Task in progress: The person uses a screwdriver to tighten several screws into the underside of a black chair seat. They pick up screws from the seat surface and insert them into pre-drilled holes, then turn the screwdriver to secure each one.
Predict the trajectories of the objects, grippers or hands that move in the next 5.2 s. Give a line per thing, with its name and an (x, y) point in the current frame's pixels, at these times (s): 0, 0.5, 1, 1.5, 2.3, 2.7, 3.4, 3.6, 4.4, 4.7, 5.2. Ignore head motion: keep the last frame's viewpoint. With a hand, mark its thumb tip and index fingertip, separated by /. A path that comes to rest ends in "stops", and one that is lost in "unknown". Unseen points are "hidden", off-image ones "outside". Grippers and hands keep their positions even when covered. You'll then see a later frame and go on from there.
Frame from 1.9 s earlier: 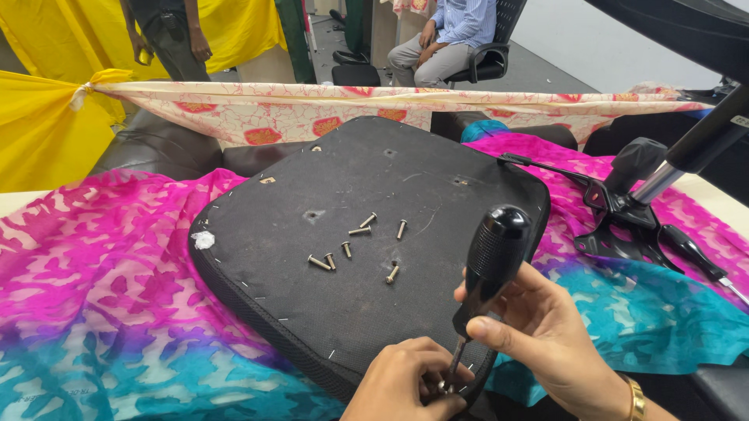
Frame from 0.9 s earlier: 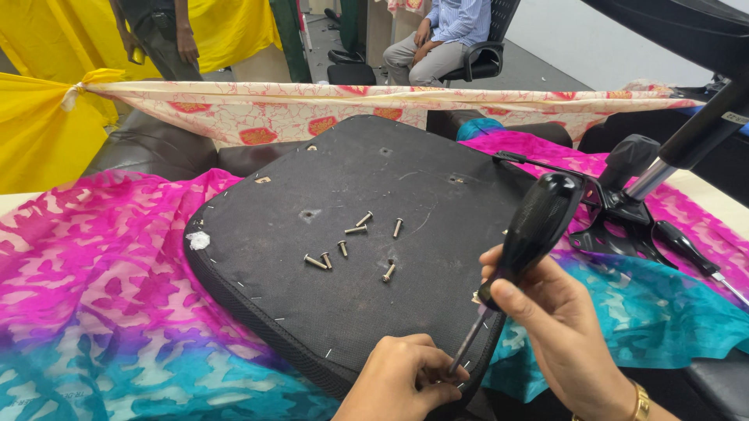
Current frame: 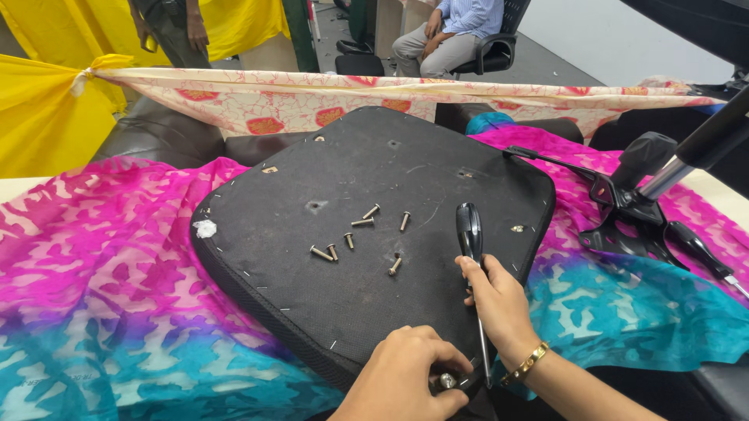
black-handled screwdriver: (475, 275) (468, 278) (467, 280) (452, 289) (442, 292) stops
black chair seat: (374, 243) (374, 243) (374, 243) (374, 243) (369, 245) (373, 247) (366, 246) (370, 245) (340, 254) (299, 277) (314, 280)
silver screw: (446, 381) (441, 383) (437, 385) (432, 387) hidden hidden hidden hidden hidden hidden (512, 355)
left hand: (455, 399)/(461, 374) (443, 407)/(460, 395) (442, 410)/(461, 399) (450, 407)/(441, 376) (231, 224)/(188, 216) (255, 197)/(221, 203) (266, 190)/(234, 206) (260, 190)/(222, 208) (214, 213)/(159, 249) (149, 258)/(92, 315) (150, 289)/(107, 347)
right hand: (464, 260)/(458, 275) (459, 263)/(456, 275) (456, 265)/(455, 279) (435, 280)/(454, 270) (503, 272)/(543, 263) (506, 263)/(526, 277) (502, 258)/(506, 267) (500, 248)/(500, 266) (492, 247)/(490, 264) (458, 233)/(456, 245) (433, 206)/(437, 219)

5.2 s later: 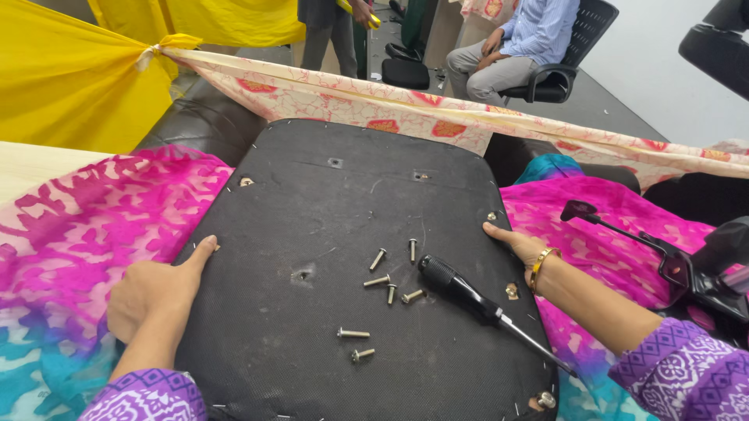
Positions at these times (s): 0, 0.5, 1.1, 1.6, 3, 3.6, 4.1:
black-handled screwdriver: (483, 306) (504, 284) (534, 260) (655, 278) (700, 312) (676, 303) (655, 294)
silver screw: (547, 400) (547, 400) (544, 383) (546, 387) hidden hidden (540, 376)
left hand: (211, 248)/(163, 292) (498, 321)/(485, 304) (556, 402)/(541, 379) (557, 404)/(540, 383) (552, 404)/(543, 381) (563, 399)/(550, 379) (560, 394)/(549, 376)
right hand: (487, 228)/(487, 242) (500, 304)/(505, 272) (525, 266)/(510, 255) (634, 272)/(577, 266) (676, 355)/(589, 318) (617, 334)/(580, 310) (582, 345)/(584, 307)

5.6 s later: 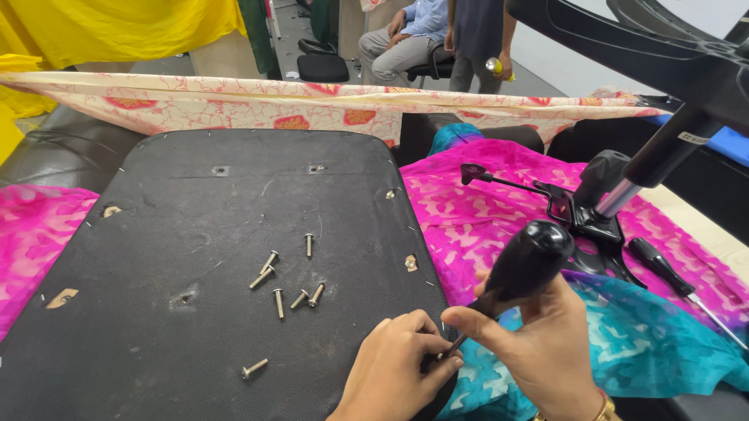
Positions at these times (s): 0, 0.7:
black-handled screwdriver: (508, 287) (492, 269)
right hand: (455, 320)/(484, 280) (549, 247)/(522, 208)

